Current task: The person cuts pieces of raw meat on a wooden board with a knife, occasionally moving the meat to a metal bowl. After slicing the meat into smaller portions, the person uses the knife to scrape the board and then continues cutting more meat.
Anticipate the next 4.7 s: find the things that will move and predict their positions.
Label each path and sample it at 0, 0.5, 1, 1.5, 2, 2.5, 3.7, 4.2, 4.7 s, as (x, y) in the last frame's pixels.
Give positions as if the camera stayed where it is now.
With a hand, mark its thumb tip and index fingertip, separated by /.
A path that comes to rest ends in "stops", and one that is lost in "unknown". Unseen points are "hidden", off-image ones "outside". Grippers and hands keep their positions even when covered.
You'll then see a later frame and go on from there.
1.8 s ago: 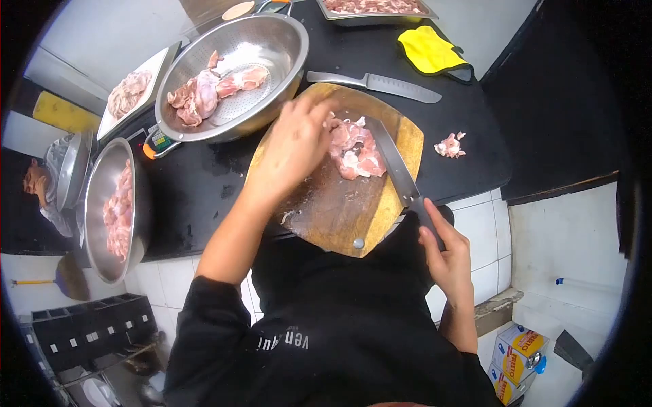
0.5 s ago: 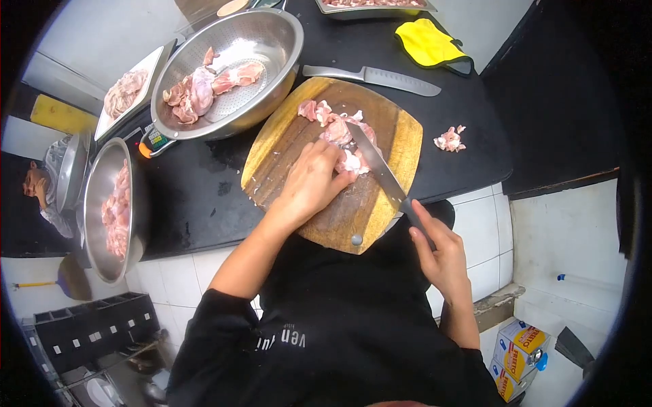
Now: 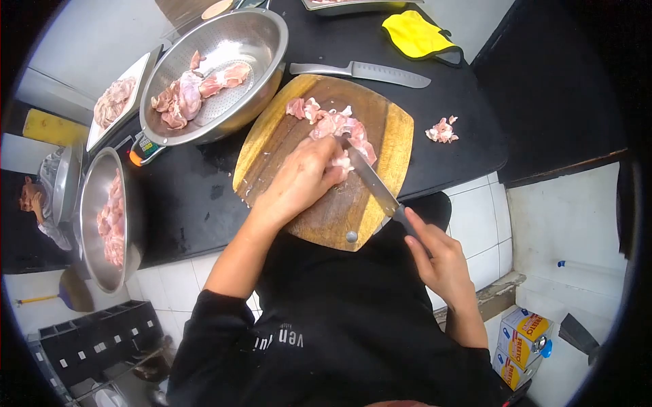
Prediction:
chef's knife with dark gray handle: (383, 195) (371, 196) (379, 206) (380, 192) (354, 193) (346, 199) (377, 194) (370, 200) (353, 207)
small white fat trimming: hidden hidden hidden hidden hidden (287, 174) (307, 183) (313, 179) (301, 179)
left hand: (340, 171)/(335, 154) (337, 168)/(329, 156) (314, 149)/(318, 136) (303, 167)/(306, 166) (286, 171)/(289, 163) (291, 178)/(287, 156) (307, 181)/(308, 167) (313, 183)/(313, 174) (305, 180)/(298, 171)
right hand: (409, 238)/(408, 205) (395, 239)/(391, 203) (405, 243)/(404, 211) (410, 228)/(406, 198) (383, 227)/(375, 194) (379, 238)/(369, 203) (403, 230)/(403, 199) (396, 232)/(396, 203) (382, 246)/(377, 215)

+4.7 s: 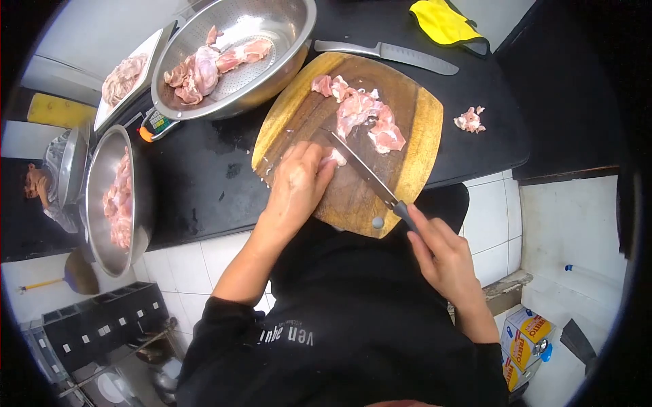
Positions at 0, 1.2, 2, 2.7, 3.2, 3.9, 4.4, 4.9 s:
chef's knife with dark gray handle: (383, 191) (345, 169) (357, 187) (361, 183) (362, 176) (395, 187) (443, 151) (437, 163)
small white fat trimming: (336, 158) (351, 149) (351, 149) (351, 149) (351, 149) (351, 149) (351, 149) (391, 157)
left hand: (331, 160)/(325, 151) (330, 162)/(322, 158) (332, 160)/(319, 160) (335, 159)/(325, 157) (343, 155)/(331, 153) (333, 149)/(326, 141) (344, 119)/(344, 103) (375, 153)/(377, 142)
right hand: (411, 234)/(409, 202) (382, 229)/(366, 183) (389, 250)/(376, 203) (392, 240)/(379, 197) (393, 235)/(379, 190) (431, 239)/(417, 196) (458, 203)/(463, 168) (450, 205)/(455, 178)

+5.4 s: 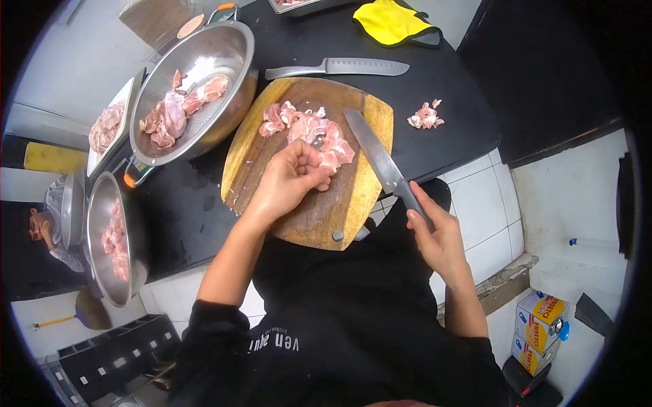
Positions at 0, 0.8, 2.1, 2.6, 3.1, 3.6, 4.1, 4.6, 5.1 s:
chef's knife with dark gray handle: (387, 172) (387, 169) (370, 165) (384, 194) (314, 207) (297, 200) (394, 171) (420, 163) (406, 151)
ragged strip of raw meat: (321, 135) (321, 135) (321, 137) (303, 163) (296, 165) (302, 162) (302, 162) (325, 160) (298, 106)
small white fat trimming: (324, 171) (328, 159) (406, 100) stops
left hand: (328, 163)/(326, 163) (323, 158)/(328, 152) (310, 128)/(297, 112) (277, 183)/(273, 172) (267, 187)/(259, 181) (262, 188)/(260, 184) (274, 124)/(274, 103) (331, 163)/(324, 148) (289, 83)/(278, 63)
right hand: (409, 213)/(410, 185) (406, 208)/(409, 179) (400, 208)/(401, 176) (423, 227)/(418, 202) (356, 244)/(340, 214) (332, 229)/(310, 198) (422, 216)/(423, 184) (439, 207)/(443, 179) (431, 194)/(432, 164)

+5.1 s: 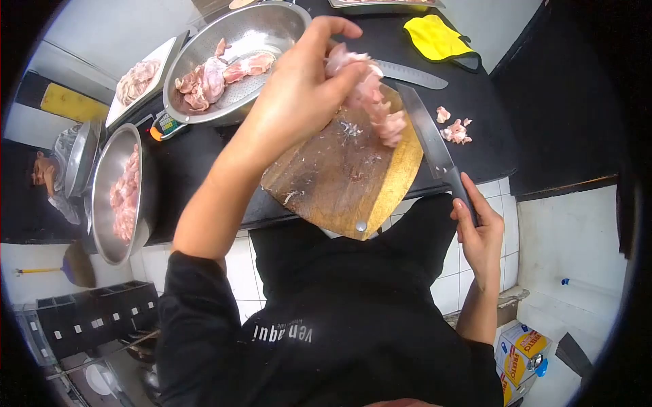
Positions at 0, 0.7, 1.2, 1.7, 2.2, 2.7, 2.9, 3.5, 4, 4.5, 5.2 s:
chef's knife with dark gray handle: (439, 158) (352, 197) (328, 184) (375, 192) (360, 196) (348, 186) (367, 203) (378, 195) (389, 200) (412, 185) (404, 194)
ragged strip of raw meat: (367, 92) (347, 153) (350, 152) (355, 150) (358, 150) (363, 146) (363, 146) (366, 145) (359, 148) (359, 148) (371, 142)
left hand: (361, 70)/(351, 50) (305, 165)/(298, 151) (307, 175)/(301, 165) (293, 161)/(294, 147) (322, 166)/(312, 156) (306, 152)/(301, 147) (291, 135)/(288, 135) (339, 164)/(335, 153) (304, 119)/(303, 109) (289, 124)/(286, 112) (365, 160)/(360, 150)
right hand: (455, 201)/(460, 174) (382, 238)/(375, 206) (357, 226)/(345, 191) (401, 241)/(397, 208) (389, 244)/(383, 207) (376, 230)/(369, 193) (405, 246)/(400, 211) (406, 244)/(402, 210) (420, 239)/(417, 208) (438, 230)/(438, 200) (432, 242)/(429, 211)

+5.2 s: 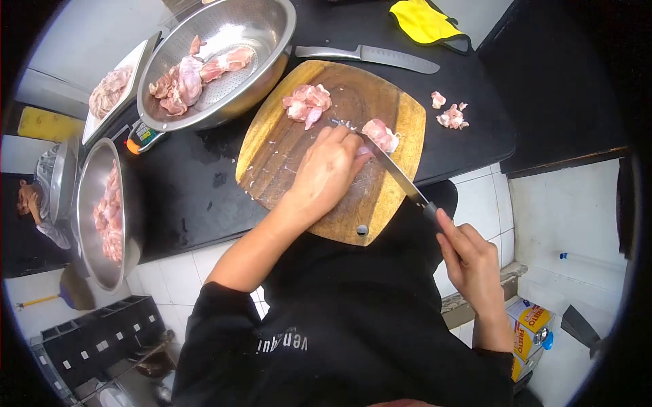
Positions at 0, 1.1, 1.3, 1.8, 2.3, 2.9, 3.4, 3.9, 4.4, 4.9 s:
chef's knife with dark gray handle: (410, 188) (447, 176) (457, 176) (404, 196) (371, 183) (389, 193) (397, 189) (389, 201) (351, 186) (371, 192)
ragged strip of raw meat: (377, 137) (397, 148) (394, 134) (366, 166) (359, 163) (314, 165) (336, 168) (334, 172) (331, 169) (309, 183)
left hand: (364, 154)/(358, 144) (377, 142)/(385, 130) (374, 123)/(370, 120) (353, 158)/(344, 149) (349, 167)/(339, 157) (305, 153)/(311, 147) (315, 171)/(317, 152) (327, 168)/(319, 162) (326, 171)/(321, 167) (298, 167)/(300, 162)
right hand: (442, 236)/(438, 205) (470, 221)/(475, 193) (475, 221)/(481, 194) (430, 236)/(432, 204) (398, 231)/(392, 193) (420, 238)/(413, 202) (425, 231)/(426, 197) (419, 246)/(418, 210) (389, 241)/(375, 202) (406, 232)/(400, 196)

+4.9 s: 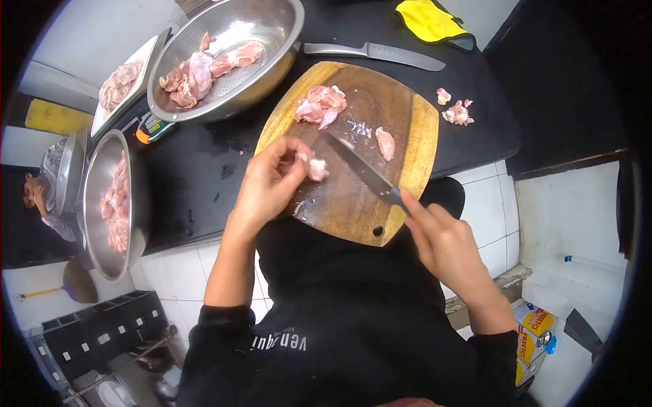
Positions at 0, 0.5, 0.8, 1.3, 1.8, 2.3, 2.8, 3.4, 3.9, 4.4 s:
chef's knife with dark gray handle: (377, 183) (431, 172) (403, 148) (369, 147) (284, 157) (93, 195) (344, 125) (366, 131) (407, 81) (396, 111)
ragged strip of raw meat: (316, 168) (386, 141) hidden hidden hidden hidden hidden hidden hidden hidden
pile of chopped raw meat: (321, 105) (321, 105) (324, 99) (321, 108) (226, 127) (109, 210) hidden hidden hidden hidden
thick oblong piece of raw meat: (236, 58) (236, 58) (236, 58) (236, 58) (236, 58) (236, 58) (236, 58) (247, 56) (319, 74) (345, 133)
left hand: (305, 158)/(308, 153) (385, 149)/(384, 132) (327, 119)/(327, 97) (335, 124)/(314, 87) (246, 133)/(220, 108) (109, 212)/(86, 199) (266, 165)/(262, 127) (242, 61)/(236, 58) (304, 94)/(292, 71) (318, 156)/(316, 135)
right hand: (411, 224)/(405, 187) (455, 216)/(458, 185) (429, 180)/(426, 151) (393, 173)/(388, 143) (331, 198)/(309, 151) (129, 201)/(101, 187) (380, 171)/(378, 137) (400, 186)/(398, 149) (423, 139)/(432, 104) (409, 161)/(418, 133)

